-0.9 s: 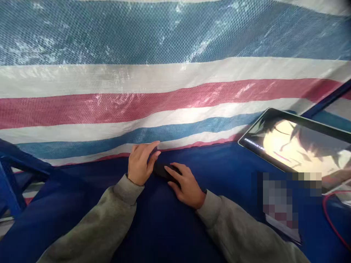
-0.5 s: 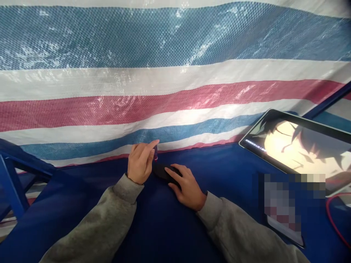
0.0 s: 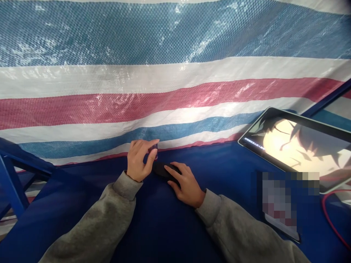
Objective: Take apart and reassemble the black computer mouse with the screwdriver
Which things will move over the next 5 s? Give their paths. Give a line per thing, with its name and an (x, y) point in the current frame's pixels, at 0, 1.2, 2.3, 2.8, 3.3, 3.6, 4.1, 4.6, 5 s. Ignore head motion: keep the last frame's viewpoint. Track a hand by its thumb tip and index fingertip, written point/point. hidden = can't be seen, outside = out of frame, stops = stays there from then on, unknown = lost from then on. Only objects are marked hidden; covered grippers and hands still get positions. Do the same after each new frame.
left hand: (155, 150)/(160, 142) (152, 142)/(159, 149) (151, 141)/(152, 147) (156, 146)/(155, 146) (151, 141)/(156, 148) (156, 146)/(152, 150) (149, 141)/(157, 146) (150, 141)/(152, 145) (154, 145)/(150, 148)

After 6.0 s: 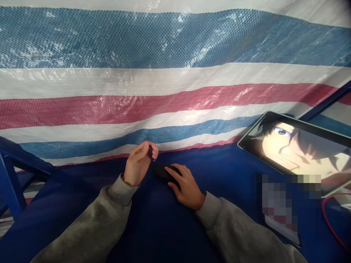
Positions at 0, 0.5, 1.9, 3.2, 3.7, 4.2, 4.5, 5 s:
small purple-handled screwdriver: (151, 154) (149, 153) (151, 154) (145, 151) (145, 166) hidden hidden hidden
black mouse base: (166, 173) (166, 173) (166, 173) (166, 173) (166, 173) (167, 172) (166, 178) (166, 180)
left hand: (149, 143)/(156, 152) (144, 139)/(156, 147) (154, 145)/(153, 146) (135, 134)/(147, 139) (153, 159)/(150, 150) unknown
right hand: (171, 182)/(165, 168) (171, 182)/(165, 168) (170, 182)/(165, 168) (170, 182)/(165, 168) (173, 182)/(165, 169) (175, 183)/(166, 168) (172, 181)/(168, 167) (173, 177)/(171, 163)

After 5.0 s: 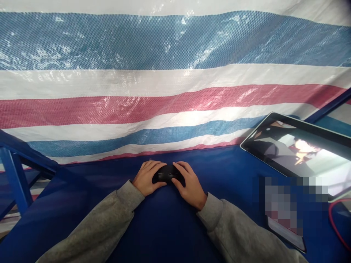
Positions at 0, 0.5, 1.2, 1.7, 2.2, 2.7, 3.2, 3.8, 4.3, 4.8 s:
black mouse top shell: (168, 172) (167, 175) (168, 174) (168, 167) (169, 167) (168, 167) (170, 162) stops
mouse circuit board: hidden hidden hidden (171, 181) (171, 181) (171, 181) (171, 180) (169, 176) stops
left hand: (167, 184)/(167, 165) (167, 186)/(167, 166) (167, 186)/(167, 163) (162, 172)/(164, 160) (159, 167)/(162, 159) (166, 181)/(165, 168) (165, 187)/(161, 187) (168, 183)/(167, 168) (167, 180)/(166, 168) (164, 177)/(166, 166)
right hand: (175, 178)/(172, 163) (172, 183)/(170, 167) (172, 180)/(171, 166) (179, 169)/(175, 160) (177, 175)/(175, 166) (173, 179)/(173, 177) (177, 181)/(176, 177) (174, 177)/(173, 173) (172, 179)/(173, 166) (175, 178)/(173, 165)

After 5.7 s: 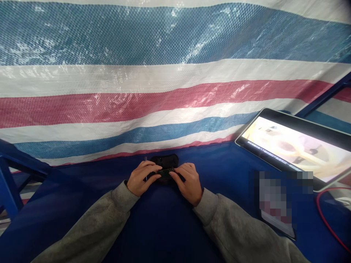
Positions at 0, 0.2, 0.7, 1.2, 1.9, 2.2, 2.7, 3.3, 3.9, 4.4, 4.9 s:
left hand: (160, 176)/(162, 168) (163, 178)/(163, 168) (160, 175)/(164, 166) (156, 173)/(163, 164) (162, 177)/(163, 163) (162, 177)/(163, 165) (157, 174)/(162, 170) (162, 178)/(165, 168) (159, 172)/(158, 166) (162, 184)/(162, 185) (158, 176)/(160, 173)
right hand: (172, 172)/(172, 175) (172, 171)/(173, 176) (173, 170)/(173, 175) (169, 176)/(167, 165) (170, 175)/(168, 164) (170, 176)/(168, 165) (170, 177)/(166, 167) (168, 180)/(165, 166) (177, 171)/(175, 165) (175, 178)/(173, 173) (176, 176)/(173, 169)

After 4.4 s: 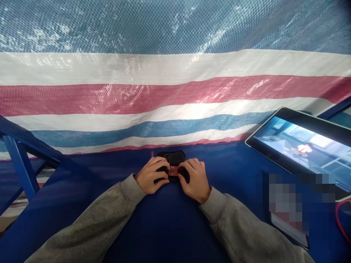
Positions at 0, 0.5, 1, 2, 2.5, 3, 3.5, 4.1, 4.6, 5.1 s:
black mouse top shell: (172, 157) (172, 157) (171, 155) (176, 165) (170, 170) (171, 170) stops
left hand: (168, 179)/(168, 180) (164, 171)/(167, 168) (161, 164)/(165, 163) (169, 180)/(166, 155) (169, 179)/(169, 157) (170, 179)/(172, 161) stops
right hand: (182, 174)/(179, 169) (182, 172)/(180, 165) (185, 167)/(180, 159) (180, 173)/(183, 156) (176, 179)/(174, 161) (174, 177)/(173, 160) (177, 176)/(174, 158) stops

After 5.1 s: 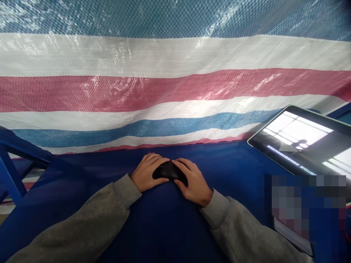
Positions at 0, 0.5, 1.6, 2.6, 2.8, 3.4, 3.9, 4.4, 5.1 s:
black mouse base: (170, 178) (171, 176) (171, 177) (169, 175) (171, 169) (173, 161) stops
left hand: (169, 180)/(170, 161) (169, 178)/(170, 160) (169, 179)/(170, 161) (154, 155)/(151, 151) (153, 155)/(152, 150) (151, 156)/(153, 150) (147, 153)/(140, 145) (152, 156)/(141, 149) (153, 159)/(143, 150)
right hand: (177, 179)/(173, 161) (179, 178)/(176, 157) (177, 177)/(174, 160) (177, 176)/(173, 159) (177, 174)/(175, 159) (178, 168)/(178, 155) (176, 175)/(174, 162) (171, 179)/(170, 175) (172, 177)/(170, 178)

